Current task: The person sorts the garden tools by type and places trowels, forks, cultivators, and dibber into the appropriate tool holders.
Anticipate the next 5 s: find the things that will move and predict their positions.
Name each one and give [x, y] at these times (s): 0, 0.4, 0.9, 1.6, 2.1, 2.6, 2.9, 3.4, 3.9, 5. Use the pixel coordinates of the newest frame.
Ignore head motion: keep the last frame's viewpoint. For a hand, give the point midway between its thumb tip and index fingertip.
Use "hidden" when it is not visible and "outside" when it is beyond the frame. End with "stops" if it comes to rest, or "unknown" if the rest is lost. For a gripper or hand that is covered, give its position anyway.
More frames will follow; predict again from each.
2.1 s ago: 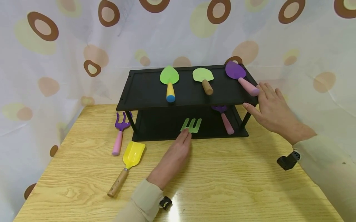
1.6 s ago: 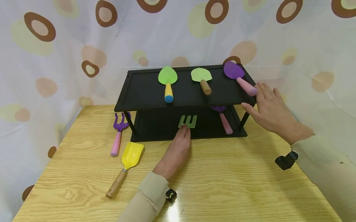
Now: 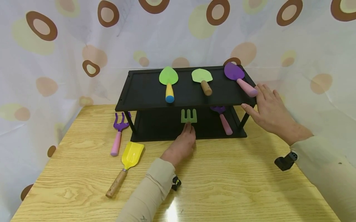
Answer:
left hand: [196, 133] [196, 131] [199, 130] [197, 135] [186, 141] [174, 147] [164, 151] [147, 157] [137, 166] [133, 174]

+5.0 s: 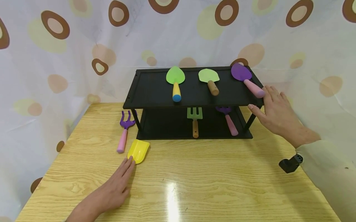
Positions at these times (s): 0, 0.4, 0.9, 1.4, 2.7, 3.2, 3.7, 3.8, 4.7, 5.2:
yellow shovel with wooden handle: [135, 160] [134, 160] [132, 161] [131, 161] [109, 144] [105, 133] [103, 122] [105, 120] [126, 98] [138, 89]
left hand: [138, 171] [136, 173] [134, 173] [133, 170] [110, 157] [106, 149] [106, 136] [108, 133] [127, 111] [141, 102]

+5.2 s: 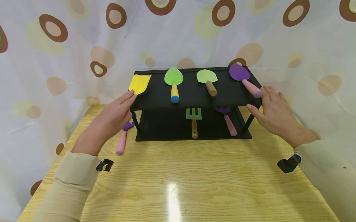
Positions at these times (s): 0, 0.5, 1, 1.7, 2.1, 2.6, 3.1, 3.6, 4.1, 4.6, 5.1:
yellow shovel with wooden handle: [136, 91] [139, 87] [142, 85] stops
left hand: [139, 103] [145, 97] [149, 94] [151, 91] [146, 89] [132, 93] unknown

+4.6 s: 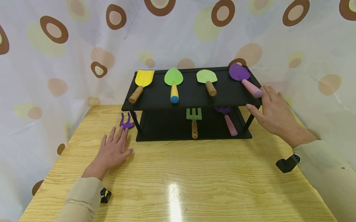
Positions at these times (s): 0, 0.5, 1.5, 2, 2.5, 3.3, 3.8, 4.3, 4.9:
purple cultivator with pink handle: [126, 128] [126, 128] [124, 128] [120, 128] [116, 129] [107, 140] [110, 150] [121, 151] [133, 149]
left hand: [136, 138] [136, 139] [129, 137] [124, 137] [120, 138] [109, 152] [109, 162] [119, 164] [130, 162]

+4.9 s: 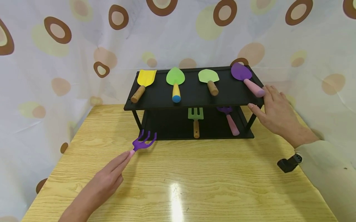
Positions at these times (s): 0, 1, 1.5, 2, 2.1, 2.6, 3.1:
purple cultivator with pink handle: [136, 149] [149, 131] [150, 125] [151, 122] [151, 121] [153, 119] hidden
left hand: [132, 161] [149, 141] [153, 134] [156, 132] [156, 131] [160, 130] unknown

